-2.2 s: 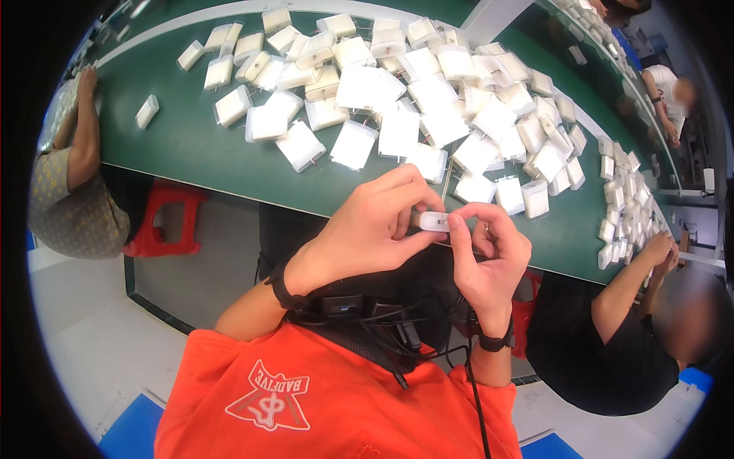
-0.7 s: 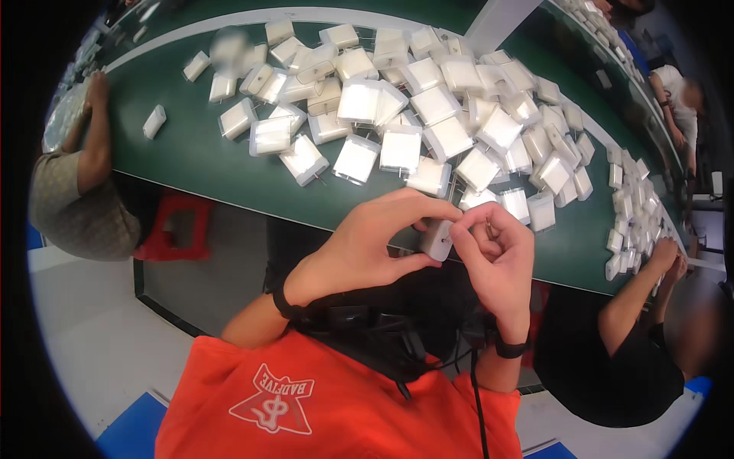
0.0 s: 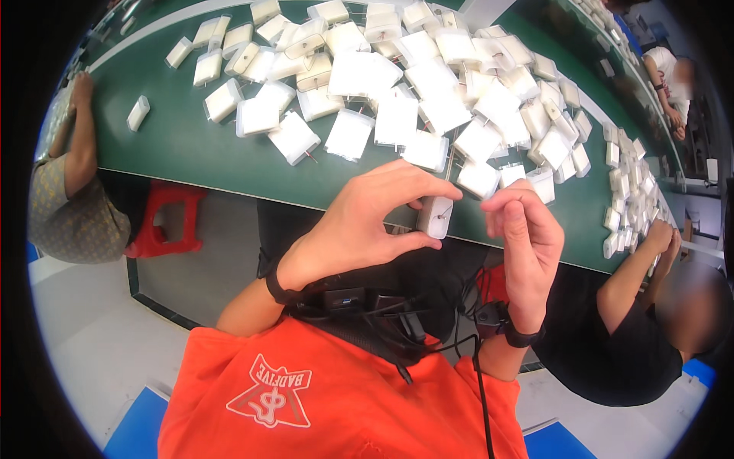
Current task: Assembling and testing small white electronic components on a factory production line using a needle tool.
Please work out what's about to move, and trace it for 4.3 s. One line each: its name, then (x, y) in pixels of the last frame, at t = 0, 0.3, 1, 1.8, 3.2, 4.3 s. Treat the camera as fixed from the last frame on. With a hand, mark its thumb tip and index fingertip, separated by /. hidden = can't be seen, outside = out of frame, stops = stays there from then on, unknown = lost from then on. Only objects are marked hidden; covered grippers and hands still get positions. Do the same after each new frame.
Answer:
thin metal needle tool: (491, 200) (493, 217) (484, 205) hidden hidden hidden
right hand: (503, 201)/(483, 204) (495, 207)/(490, 203) (481, 196)/(481, 194) (467, 222)/(469, 217) (454, 207)/(465, 190) (449, 211)/(467, 187)

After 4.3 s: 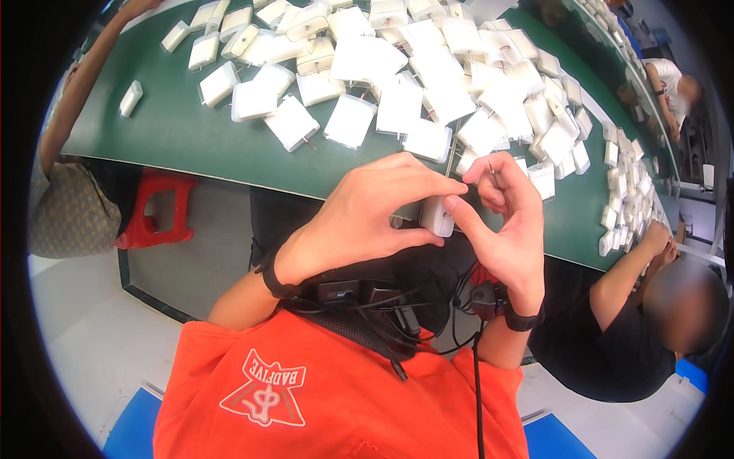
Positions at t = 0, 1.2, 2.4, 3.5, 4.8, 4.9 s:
right hand: (449, 202)/(469, 179) (459, 215)/(457, 207) (498, 190)/(485, 189) (465, 176)/(466, 175) (462, 192)/(466, 184) (477, 185)/(474, 179)

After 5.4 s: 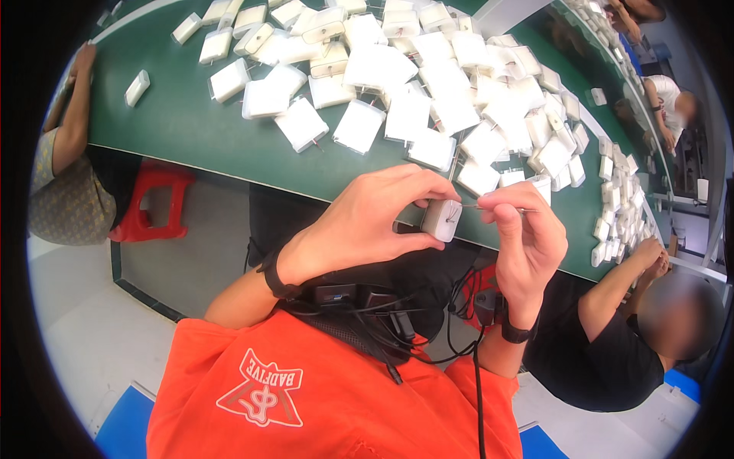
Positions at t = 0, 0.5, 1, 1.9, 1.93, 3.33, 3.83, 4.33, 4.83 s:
white charger in clear film: (443, 219) (443, 221) (442, 214) outside outside hidden hidden hidden hidden
white charger in clear film: hidden hidden hidden hidden hidden (458, 199) (444, 207) stops
left hand: (435, 240)/(452, 194) (436, 241)/(455, 195) (433, 237)/(447, 190) outside outside (442, 215)/(456, 172) (437, 221)/(432, 202) (435, 229)/(427, 203) (432, 230)/(436, 198)
right hand: (487, 202)/(483, 198) (485, 198)/(477, 199) (457, 169)/(459, 174) (533, 210)/(523, 213) (531, 207)/(523, 211) (479, 237)/(513, 207) (455, 213)/(464, 190) (454, 216)/(465, 207) (457, 205)/(463, 201)

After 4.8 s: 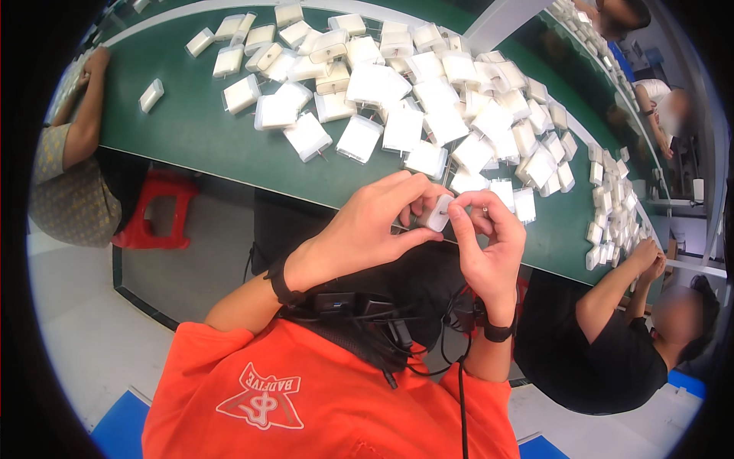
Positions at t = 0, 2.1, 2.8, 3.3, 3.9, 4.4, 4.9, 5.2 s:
thin metal needle tool: hidden hidden hidden hidden hidden hidden (463, 195) (489, 204)
left hand: (428, 234)/(431, 204) (423, 221)/(435, 190) (426, 218)/(436, 191) (428, 229)/(440, 191) (423, 221)/(429, 194) (426, 233)/(437, 190) (426, 241)/(443, 194) (427, 248)/(444, 199)
right hand: (450, 210)/(455, 206) (439, 213)/(444, 214) (435, 215)/(443, 215) (448, 213)/(458, 210) (445, 227)/(454, 209) (441, 202)/(445, 198) (469, 197)/(464, 196) (482, 199)/(475, 197)

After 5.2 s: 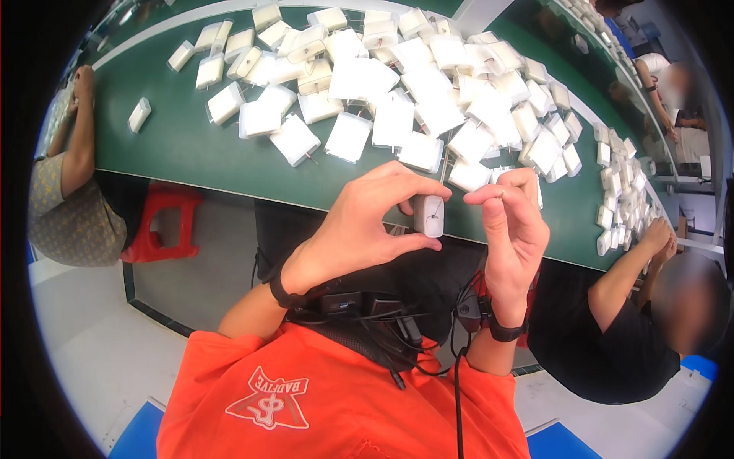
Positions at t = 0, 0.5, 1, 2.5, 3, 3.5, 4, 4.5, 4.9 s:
left hand: (430, 245)/(444, 194) (429, 243)/(445, 195) (428, 242)/(446, 196) (426, 232)/(444, 194) (427, 233)/(443, 194) (429, 232)/(440, 192) (432, 235)/(443, 194) (435, 241)/(446, 194) (435, 237)/(436, 172)
right hand: (483, 193)/(475, 190) (481, 195)/(478, 193) (480, 194)/(476, 194) (437, 226)/(441, 208) (437, 229)/(439, 210) (442, 221)/(443, 201) (440, 213)/(446, 191) (461, 198)/(466, 183) (440, 206)/(446, 201)

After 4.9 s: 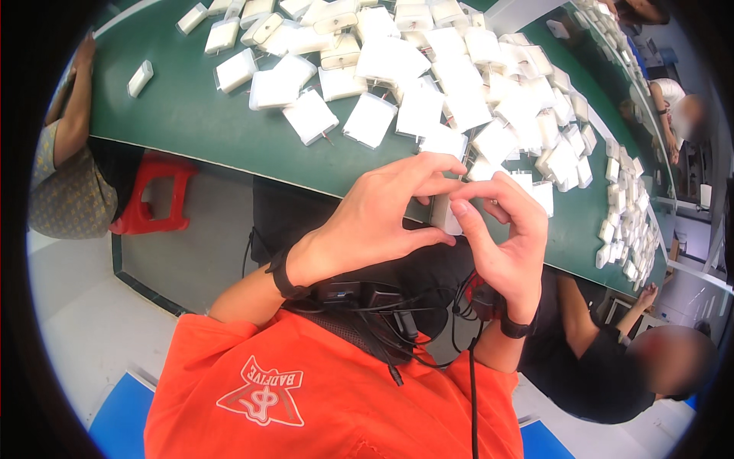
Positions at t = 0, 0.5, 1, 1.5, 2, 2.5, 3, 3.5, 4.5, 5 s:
thin metal needle tool: hidden hidden (508, 207) (496, 206) (502, 203) (497, 203) (492, 195) (497, 199) (507, 207) (494, 204)
left hand: (446, 235)/(457, 167) (446, 238)/(464, 190) (448, 237)/(470, 187) (448, 237)/(471, 187) (448, 237)/(470, 187) (448, 237)/(470, 188) (445, 232)/(460, 183) (448, 236)/(458, 187) (448, 240)/(466, 192) (448, 239)/(464, 190)
right hand: (457, 204)/(465, 200) (479, 194)/(489, 185) (502, 201)/(503, 201) (494, 199)/(488, 200) (494, 195)/(492, 196) (497, 196)/(493, 201) (495, 176)/(489, 186) (463, 201)/(473, 196) (505, 196)/(491, 196) (488, 194)/(483, 193)

